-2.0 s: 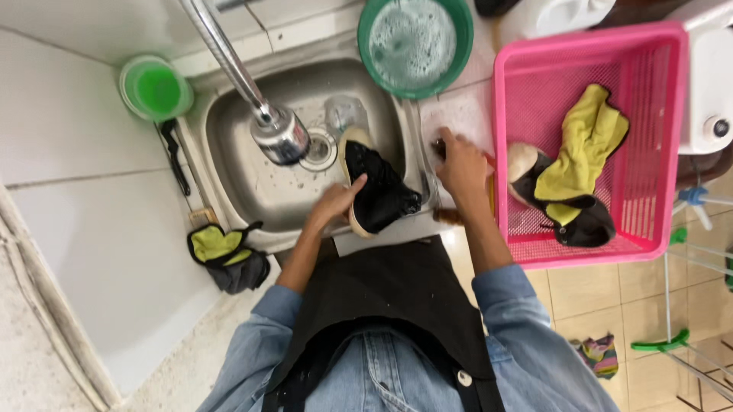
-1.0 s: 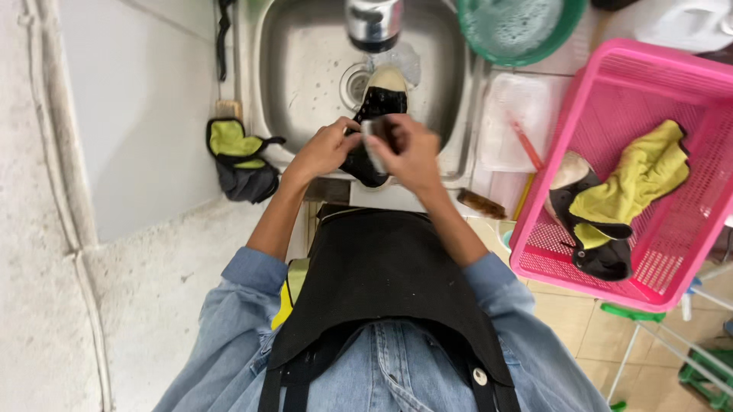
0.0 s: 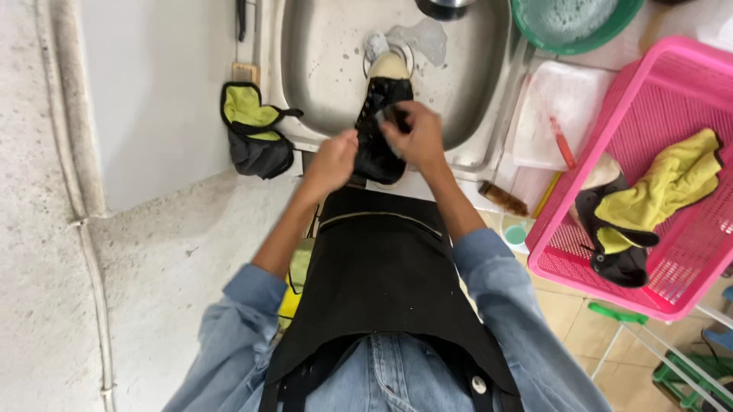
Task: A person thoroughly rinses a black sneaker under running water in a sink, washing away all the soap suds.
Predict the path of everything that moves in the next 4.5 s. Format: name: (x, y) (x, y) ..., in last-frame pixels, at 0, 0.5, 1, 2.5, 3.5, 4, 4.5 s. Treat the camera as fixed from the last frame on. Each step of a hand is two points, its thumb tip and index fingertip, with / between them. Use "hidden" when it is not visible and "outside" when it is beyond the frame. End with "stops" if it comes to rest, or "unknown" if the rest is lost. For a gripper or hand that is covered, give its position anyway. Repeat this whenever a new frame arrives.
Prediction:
black high-top sneaker with cream toe cap: (384, 114) (361, 120) (392, 121) (406, 113) (367, 126) (358, 123) (363, 111)
small dark scrub brush: (394, 119) (371, 122) (555, 129) (395, 105) (380, 107) (360, 119) (352, 145)
left hand: (356, 139)/(359, 145) (356, 159)/(357, 149) (408, 131)/(389, 104) (338, 103)/(389, 126) (346, 133)/(347, 128) (314, 103)/(348, 126) (294, 118)/(357, 123)
right hand: (380, 122)/(397, 102) (357, 133)/(373, 121) (543, 122)/(577, 112) (386, 109)/(396, 113) (366, 111)/(378, 106) (345, 106)/(363, 107) (339, 133)/(357, 127)

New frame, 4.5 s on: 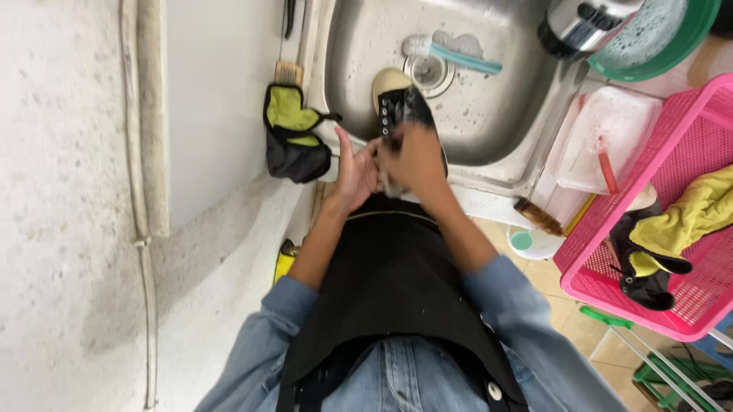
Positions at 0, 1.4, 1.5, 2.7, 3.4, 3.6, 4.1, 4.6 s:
black high-top sneaker with cream toe cap: (405, 126) (438, 128) (444, 130) (380, 119) (352, 74) (350, 83) (354, 80) (359, 85)
small dark scrub brush: (391, 158) (626, 160) (613, 156) (386, 171) (365, 103) (369, 54) (364, 102) (386, 55)
left hand: (337, 130)/(396, 136) (460, 165)/(446, 127) (467, 153)/(449, 120) (333, 107)/(341, 121) (333, 101)/(330, 128) (324, 101)/(324, 127) (318, 105)/(328, 125) (320, 106)/(330, 123)
right hand: (379, 146)/(395, 140) (605, 156)/(645, 142) (591, 155)/(627, 138) (381, 185)/(369, 174) (354, 104)/(366, 87) (358, 53)/(377, 39) (353, 106)/(366, 92) (369, 49)/(389, 47)

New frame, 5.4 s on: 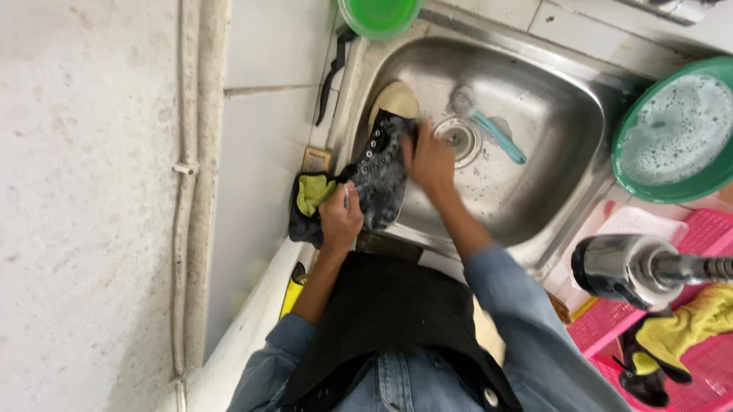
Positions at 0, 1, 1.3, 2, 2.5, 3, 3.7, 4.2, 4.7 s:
small dark scrub brush: (413, 137) (392, 164) (396, 145) (406, 135) (392, 160) (390, 179) (420, 115) (430, 101) (421, 125)
left hand: (346, 184)/(353, 202) (357, 192)/(356, 214) (356, 192)/(355, 214) (358, 189)/(356, 211) (357, 190)/(356, 212) (360, 194)/(357, 217) stops
right hand: (398, 136)/(417, 124) (377, 169)/(386, 150) (383, 151)/(396, 134) (387, 132)/(414, 113) (374, 164)/(387, 153) (374, 184)/(389, 169) (410, 108)/(432, 102) (419, 96)/(447, 92) (409, 118)/(437, 112)

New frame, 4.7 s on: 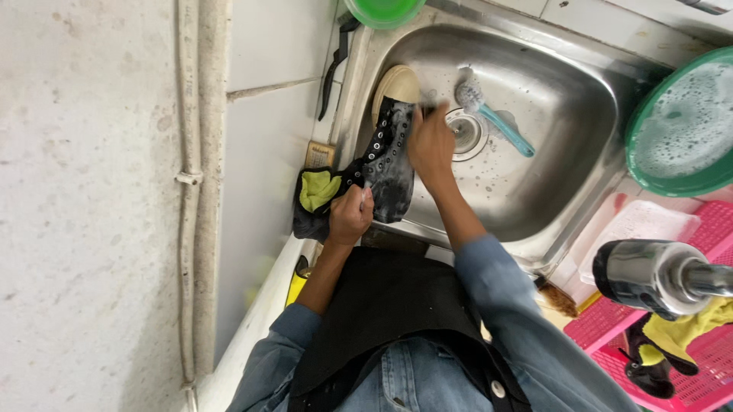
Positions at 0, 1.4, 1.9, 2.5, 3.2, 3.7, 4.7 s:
small dark scrub brush: (426, 116) (403, 142) (414, 109) (414, 106) (374, 163) (414, 143) (429, 109)
left hand: (368, 187)/(363, 208) (367, 188)/(364, 209) (372, 190)/(365, 208) (371, 189)/(364, 208) (359, 181)/(361, 165) (365, 182)/(359, 201) (376, 183)/(371, 199)
right hand: (413, 109)/(443, 102) (387, 144)/(404, 131) (402, 111)/(419, 91) (402, 111)/(418, 89) (362, 157)/(378, 145) (398, 141)/(414, 136) (419, 116)/(432, 94)

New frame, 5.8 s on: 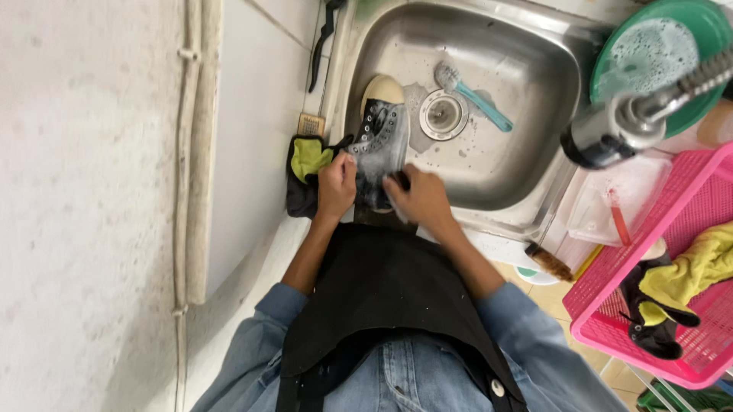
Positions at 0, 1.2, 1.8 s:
black high-top sneaker with cream toe cap: (379, 144) (383, 147) (384, 159)
small dark scrub brush: (399, 184) (398, 179) (376, 188)
left hand: (348, 155)/(349, 175) (328, 163)/(368, 156) (302, 171)/(379, 172)
right hand: (383, 181)/(401, 177) (383, 188)/(392, 170) (358, 204)/(360, 174)

